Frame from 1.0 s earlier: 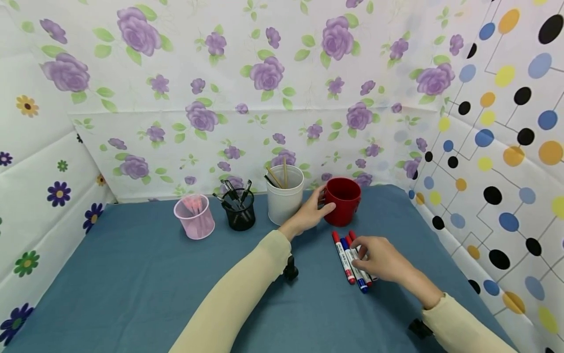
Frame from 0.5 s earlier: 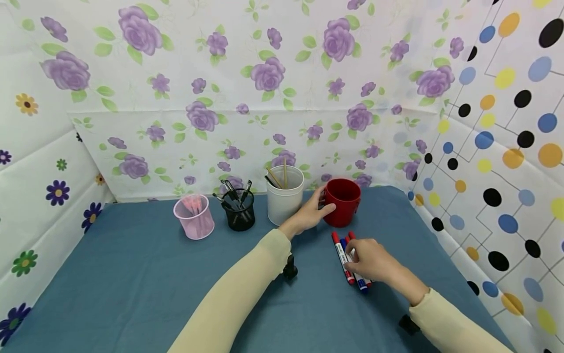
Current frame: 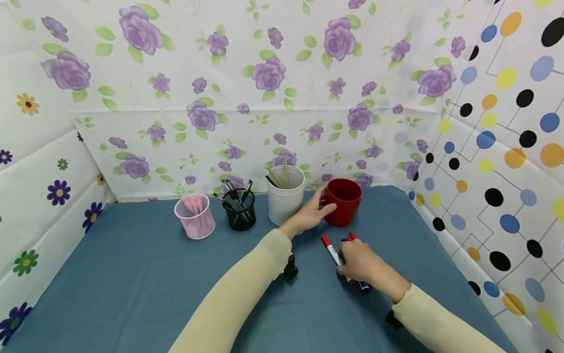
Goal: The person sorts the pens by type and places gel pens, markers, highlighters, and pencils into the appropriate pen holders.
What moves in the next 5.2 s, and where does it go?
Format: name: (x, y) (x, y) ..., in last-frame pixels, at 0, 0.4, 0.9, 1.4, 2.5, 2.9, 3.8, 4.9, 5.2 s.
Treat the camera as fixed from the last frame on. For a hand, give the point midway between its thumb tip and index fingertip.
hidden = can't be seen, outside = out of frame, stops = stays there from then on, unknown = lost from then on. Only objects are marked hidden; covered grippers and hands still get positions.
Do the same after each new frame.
white marker with red cap: (336, 257) (335, 258) (347, 243) (367, 209) (359, 167) (351, 170) (344, 191) stops
right hand: (333, 264) (331, 261) (343, 246) (361, 216) (351, 173) (345, 175) (344, 178) (367, 219) (364, 233)

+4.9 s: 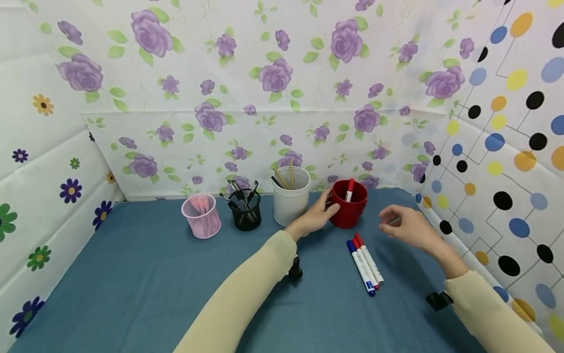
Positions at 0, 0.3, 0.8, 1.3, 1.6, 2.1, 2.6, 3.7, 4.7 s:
white marker with blue cap: (360, 268) (360, 268) (360, 268) (360, 269) (356, 268) (354, 268) (365, 249) (379, 181) (358, 174)
right hand: (373, 221) (369, 234) (359, 252) (351, 258) (347, 263) (346, 263) (356, 243) (372, 180) (353, 173)

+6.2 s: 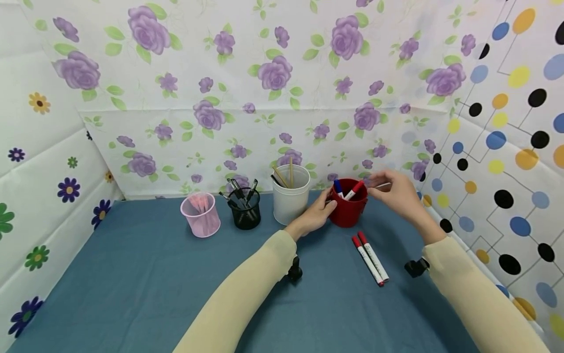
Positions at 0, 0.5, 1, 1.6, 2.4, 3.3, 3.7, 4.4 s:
white marker with red cap: (368, 261) (368, 261) (368, 261) (368, 261) (361, 262) (367, 233) (373, 207) (375, 176)
right hand: (363, 185) (362, 210) (356, 237) (356, 250) (350, 255) (359, 227) (366, 203) (368, 173)

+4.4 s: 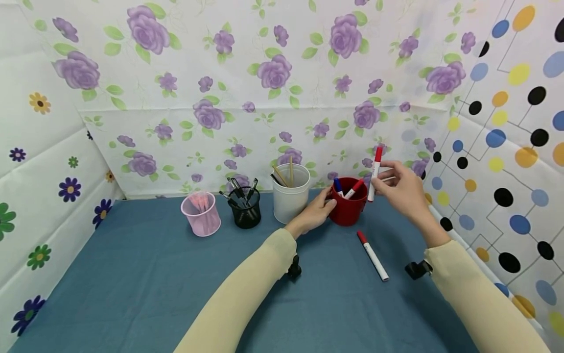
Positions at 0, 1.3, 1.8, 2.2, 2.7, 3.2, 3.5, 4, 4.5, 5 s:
white marker with red cap: (375, 175) (359, 173) (355, 176) (340, 194) stops
right hand: (368, 172) (353, 173) (350, 175) (352, 176) (364, 188) (370, 220) (370, 229) (367, 242) (364, 248) (361, 252)

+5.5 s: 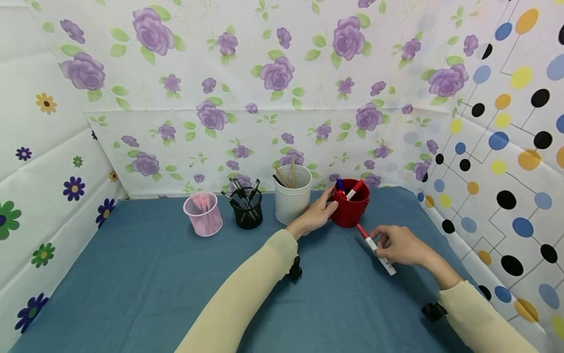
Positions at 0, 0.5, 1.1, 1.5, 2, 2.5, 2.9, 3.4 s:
white marker with red cap: (375, 249) (381, 231) (382, 191) (379, 173) (371, 168) (363, 170) (359, 175) (351, 190)
right hand: (365, 244) (371, 226) (374, 188) (373, 170) (366, 165) (359, 169) (354, 172) (352, 176)

